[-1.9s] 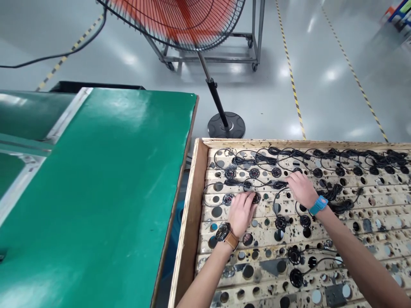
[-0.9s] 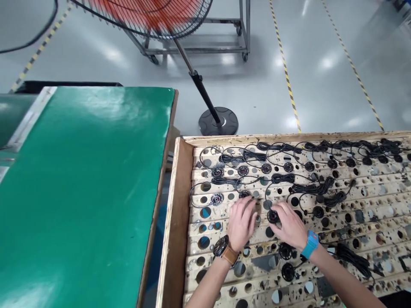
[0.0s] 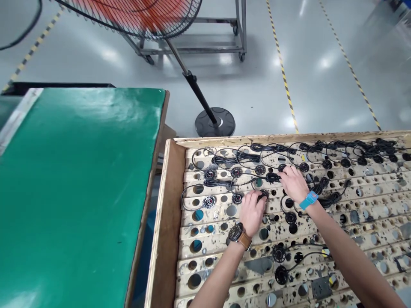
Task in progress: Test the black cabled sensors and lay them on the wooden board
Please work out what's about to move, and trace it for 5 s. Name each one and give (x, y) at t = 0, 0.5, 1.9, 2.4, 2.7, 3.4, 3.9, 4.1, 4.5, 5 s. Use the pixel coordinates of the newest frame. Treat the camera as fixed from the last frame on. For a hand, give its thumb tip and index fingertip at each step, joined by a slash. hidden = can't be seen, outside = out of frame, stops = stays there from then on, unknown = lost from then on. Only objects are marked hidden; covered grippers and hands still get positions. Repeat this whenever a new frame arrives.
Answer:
black round sensor with cable: (291, 217) (291, 217) (291, 217) (291, 217) (291, 217) (291, 217) (292, 213) (293, 213) (290, 200) (288, 192)
left hand: (263, 202)/(268, 197) (263, 201)/(267, 197) (241, 203)/(239, 194) (242, 201)/(237, 194) (242, 202)/(237, 193) (276, 208)/(276, 196) (292, 220)/(296, 210) (293, 220)/(296, 209) (290, 205)/(292, 194) (291, 196)/(291, 189)
right hand: (282, 178)/(278, 176) (284, 179)/(282, 178) (244, 187)/(239, 178) (286, 187)/(278, 179) (289, 192)/(283, 188) (326, 203)/(317, 196) (301, 192)/(295, 185) (301, 188)/(297, 186) (298, 189)/(293, 181) (325, 182)/(317, 177)

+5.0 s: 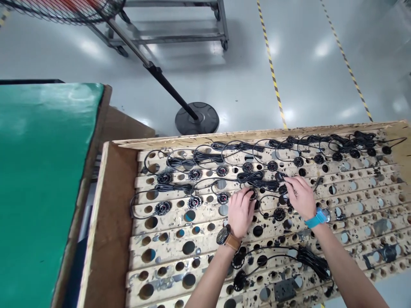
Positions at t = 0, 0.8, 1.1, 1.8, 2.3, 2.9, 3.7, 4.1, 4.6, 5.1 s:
black round sensor with cable: (279, 214) (279, 214) (279, 214) (279, 214) (279, 214) (281, 213) (290, 185) stops
left hand: (253, 200)/(254, 192) (253, 199)/(253, 192) (253, 200)/(252, 192) (271, 183)/(269, 172) (269, 187)/(268, 175) (280, 220)/(281, 215) (287, 190)/(287, 188) (288, 193)/(288, 187) (276, 190)/(274, 179) (269, 183)/(272, 178)
right hand: (288, 184)/(282, 179) (290, 176)/(282, 170) (285, 178)/(283, 169) (273, 161)/(271, 162) (294, 181)/(288, 174) (307, 204)/(297, 197) (327, 185)/(318, 177) (331, 176)/(319, 167) (307, 185)/(303, 174) (285, 190)/(284, 180)

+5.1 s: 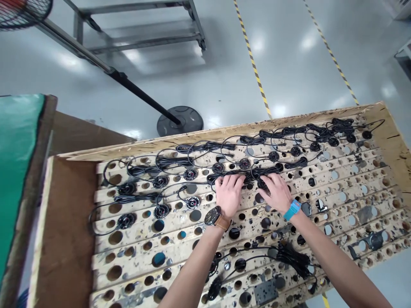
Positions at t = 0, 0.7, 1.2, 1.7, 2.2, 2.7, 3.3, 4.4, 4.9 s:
black round sensor with cable: hidden hidden hidden hidden hidden hidden hidden (214, 271) (247, 250)
left hand: (240, 183)/(245, 177) (261, 190)/(262, 181) (263, 188)/(261, 180) (265, 187)/(260, 172) (257, 182)/(250, 167) (259, 186)/(257, 171) (262, 187)/(262, 171) (214, 279)/(217, 263) (247, 250)/(244, 245)
right hand: (260, 188)/(260, 177) (271, 167)/(263, 157) (272, 171)/(264, 167) (271, 172)/(264, 167) (280, 172)/(271, 164) (281, 172)/(274, 167) (300, 171)/(291, 161) (292, 261)/(292, 248) (327, 242)/(326, 228)

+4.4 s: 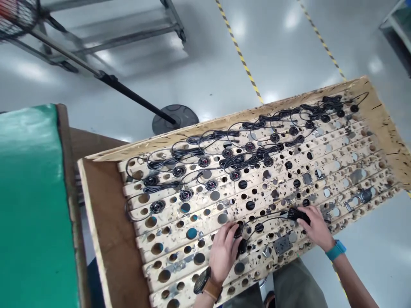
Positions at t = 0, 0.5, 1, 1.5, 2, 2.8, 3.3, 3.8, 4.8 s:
black round sensor with cable: (239, 229) (262, 206) (289, 153) (284, 151) (283, 152) stops
black round sensor with cable: (242, 246) (242, 246) (242, 246) (242, 246) (242, 246) (242, 246) (242, 246) (242, 246) (244, 231)
left hand: (239, 237)/(239, 226) (263, 210)/(260, 206) (291, 155)/(281, 152) (287, 155)/(276, 159) (284, 156)/(277, 160) (285, 153)/(276, 162) (286, 154)/(276, 161) (267, 176)/(267, 181) (252, 233)/(245, 224)
right hand: (298, 218)/(298, 209) (324, 194)/(323, 184) (331, 132)/(326, 123) (316, 135)/(307, 129) (312, 133)/(302, 130) (310, 138)/(302, 136) (309, 138)/(303, 136) (311, 163)/(305, 158) (305, 206)/(302, 204)

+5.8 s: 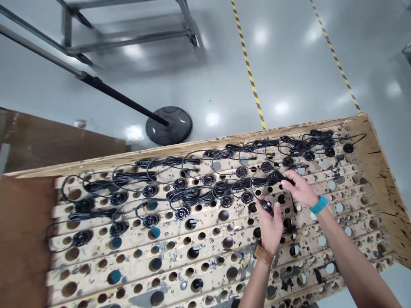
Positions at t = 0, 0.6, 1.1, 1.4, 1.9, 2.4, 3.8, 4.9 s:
black round sensor with cable: (267, 206) (275, 196) (276, 192) (275, 191) stops
left hand: (277, 203)/(266, 198) (277, 192)/(274, 194) (273, 189)/(270, 194) (272, 187)/(268, 194) (269, 189)/(267, 194) (268, 190)/(267, 193) (269, 188)/(276, 200) (272, 195)/(272, 177)
right hand: (282, 181)/(281, 179) (284, 188)/(281, 182) (286, 179)/(280, 173) (292, 173)/(285, 168) (290, 179)/(286, 170) (277, 182)/(271, 176) (274, 176)/(266, 175) (301, 174)/(293, 168)

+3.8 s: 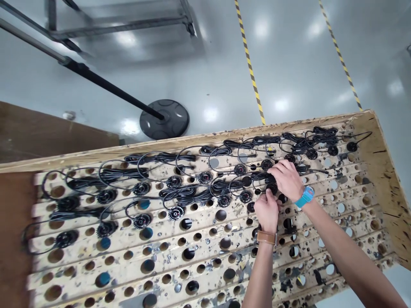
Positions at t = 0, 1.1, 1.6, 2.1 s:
left hand: (270, 187)/(276, 199) (273, 195)/(273, 176) (274, 194)/(271, 176) (274, 194)/(270, 175)
right hand: (275, 175)/(267, 173) (303, 173)/(295, 167) (305, 170)/(294, 166) (306, 176)/(302, 166)

